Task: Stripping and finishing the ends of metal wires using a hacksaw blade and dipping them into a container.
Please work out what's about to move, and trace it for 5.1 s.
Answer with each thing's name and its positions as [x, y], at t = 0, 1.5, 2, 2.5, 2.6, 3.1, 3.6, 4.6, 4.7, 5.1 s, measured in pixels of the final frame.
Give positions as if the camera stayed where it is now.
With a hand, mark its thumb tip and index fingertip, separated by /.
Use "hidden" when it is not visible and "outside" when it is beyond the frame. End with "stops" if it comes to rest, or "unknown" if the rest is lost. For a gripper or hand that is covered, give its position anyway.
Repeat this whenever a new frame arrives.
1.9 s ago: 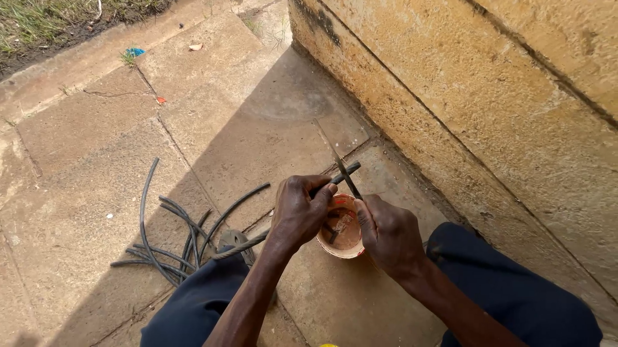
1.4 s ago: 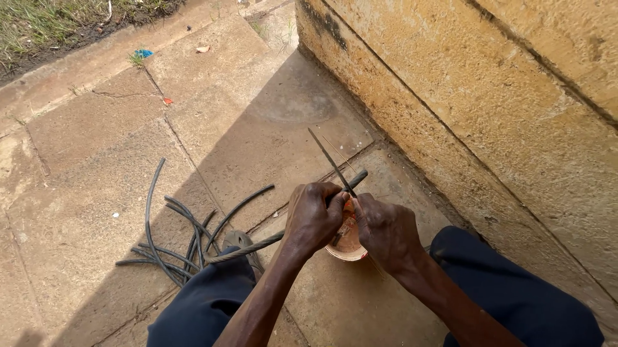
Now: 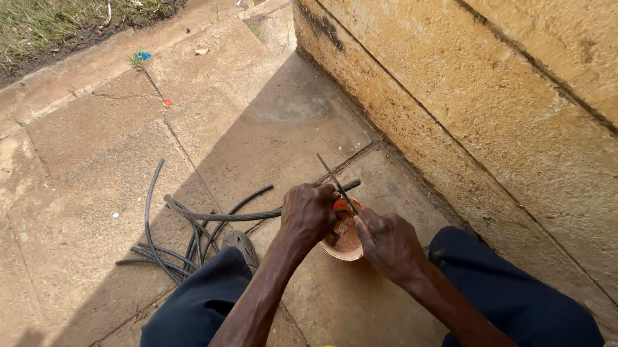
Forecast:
hacksaw blade: [351, 206] [353, 194] [354, 198] [351, 195] [354, 196] [388, 176] [375, 210] [353, 191] stops
black insulated wire length: [261, 216] [266, 217] [282, 227] [267, 225] [274, 226] [275, 239] [291, 231] [288, 260] [287, 255] [292, 235]
left hand: [336, 196]/[330, 205] [349, 199]/[343, 209] [342, 188]/[340, 199] [340, 188]/[338, 197] [340, 186]/[341, 194] [346, 190]/[355, 191] [332, 180]/[340, 177] [340, 187]/[344, 187] [340, 187]/[344, 187] [332, 186]/[335, 186]
right hand: [359, 215]/[365, 235] [359, 202]/[368, 223] [357, 204]/[365, 223] [354, 196]/[353, 217] [361, 201]/[351, 215] [377, 177]/[372, 169] [370, 186]/[351, 199] [354, 200]/[359, 204] [352, 201]/[355, 208] [364, 199]/[366, 212]

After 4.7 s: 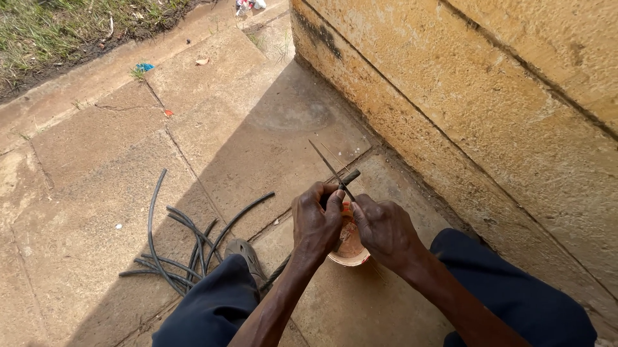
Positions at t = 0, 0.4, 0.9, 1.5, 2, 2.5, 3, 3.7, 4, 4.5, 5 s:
hacksaw blade: [351, 197] [354, 196] [332, 198] [360, 197] [352, 192] [361, 217] [363, 221] [345, 193] [346, 187] [352, 221] [339, 183]
black insulated wire length: [288, 260] [292, 240] [285, 248] [269, 243] [262, 220] [250, 226] [270, 242] [301, 229] [304, 234] [305, 261] [294, 281]
left hand: [339, 192]/[343, 192] [330, 191]/[334, 191] [297, 165]/[301, 165] [338, 189]/[339, 184] [346, 194]/[345, 194] [298, 170]/[299, 166] [331, 191]/[339, 181] [335, 189]/[338, 188] [339, 193]/[344, 193] [301, 176]/[305, 176] [338, 195]/[345, 200]
right hand: [351, 205]/[354, 212] [363, 204]/[365, 216] [344, 219]/[348, 228] [369, 201]/[357, 181] [354, 198]/[358, 204] [366, 237]/[367, 224] [354, 185]/[348, 207] [347, 201]/[347, 205] [347, 196]/[354, 206] [357, 239]/[356, 232] [347, 200]/[345, 191]

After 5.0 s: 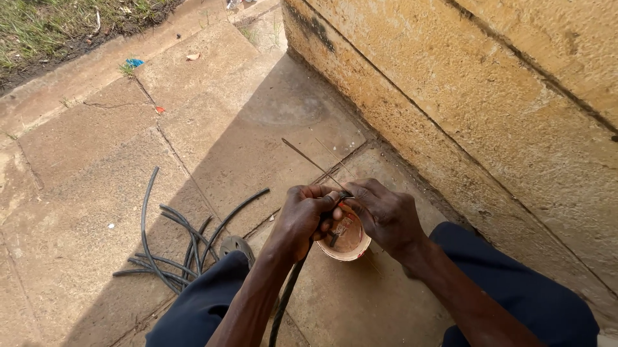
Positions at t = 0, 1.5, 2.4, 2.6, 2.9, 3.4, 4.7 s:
hacksaw blade: [336, 181] [331, 229] [326, 218] [326, 225] [311, 281] [356, 214] [393, 231]
black insulated wire length: [292, 280] [323, 130] [299, 138] [292, 137] [268, 125] [265, 129] [206, 271]
left hand: [335, 193]/[342, 198] [300, 180]/[317, 176] [293, 175]/[308, 171] [290, 169]/[307, 170] [251, 163]/[268, 158] [269, 153]/[284, 157] [340, 206]/[338, 209]
right hand: [343, 198]/[341, 189] [320, 230]/[314, 246] [318, 233]/[331, 250] [315, 231]/[332, 245] [321, 221]/[328, 245] [357, 217]/[367, 235] [378, 196]/[368, 195]

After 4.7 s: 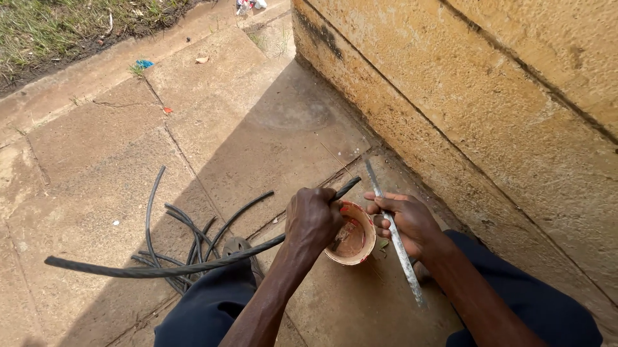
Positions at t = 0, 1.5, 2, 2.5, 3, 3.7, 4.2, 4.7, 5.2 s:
hacksaw blade: [394, 232] [410, 168] [443, 146] [428, 167] [394, 202] [391, 214] [354, 216] [339, 203] [337, 204]
black insulated wire length: [208, 265] [272, 279] [270, 281] [273, 278] [271, 252] [239, 253] [237, 248] [232, 251] [233, 245]
left hand: [342, 206]/[340, 209] [372, 214]/[369, 231] [363, 210]/[357, 232] [372, 226]/[364, 248] [360, 219]/[340, 230] [338, 208]/[342, 215] [333, 210]/[337, 210] [334, 212]/[331, 218] [338, 215]/[336, 221]
right hand: [380, 197]/[370, 196] [410, 167]/[394, 162] [406, 165]/[396, 166] [444, 150]/[426, 146] [365, 184]/[362, 198] [386, 195]/[375, 188] [359, 233]/[357, 204] [354, 233]/[349, 208] [354, 235]/[342, 207]

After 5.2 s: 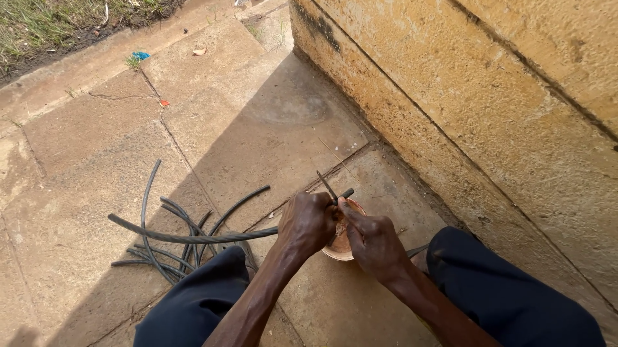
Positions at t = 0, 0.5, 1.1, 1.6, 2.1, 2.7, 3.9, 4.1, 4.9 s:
hacksaw blade: [335, 198] [341, 205] [337, 239] [321, 319] [330, 318] [325, 306] [338, 333] [337, 334] [327, 320]
black insulated wire length: [230, 238] [243, 234] [188, 298] outside outside outside outside outside outside
left hand: [336, 208]/[334, 214] [331, 203]/[332, 209] [330, 256]/[323, 261] [314, 345]/[315, 338] [324, 340]/[319, 337] [324, 342]/[321, 338] [322, 337]/[323, 336] [321, 338]/[324, 333] outside
right hand: [352, 228]/[340, 200] [360, 237]/[345, 210] [353, 289]/[345, 250] outside/[332, 328] outside/[342, 330] outside/[332, 315] outside/[348, 342] outside/[344, 341] outside/[335, 327]

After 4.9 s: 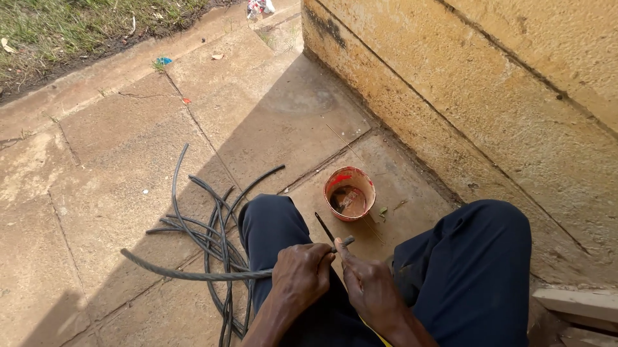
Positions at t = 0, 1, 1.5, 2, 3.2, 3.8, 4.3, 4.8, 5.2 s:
hacksaw blade: [329, 234] [321, 218] [332, 240] [327, 235] [320, 219] [329, 235] [318, 219] [333, 239] [336, 243]
left hand: [327, 257]/[326, 263] [325, 255]/[326, 257] [319, 242]/[321, 244] [316, 241]/[319, 240] [322, 250]/[327, 246] [319, 241]/[323, 244] [321, 250]/[320, 256] [323, 246]/[326, 246] [324, 247]/[327, 246]
right hand: [348, 271]/[335, 239] [337, 254]/[327, 223] [350, 281]/[340, 247] [346, 273]/[335, 243] [335, 258]/[326, 224] [347, 272]/[337, 238] [334, 255]/[324, 225] [353, 281]/[342, 247] [354, 283]/[345, 250]

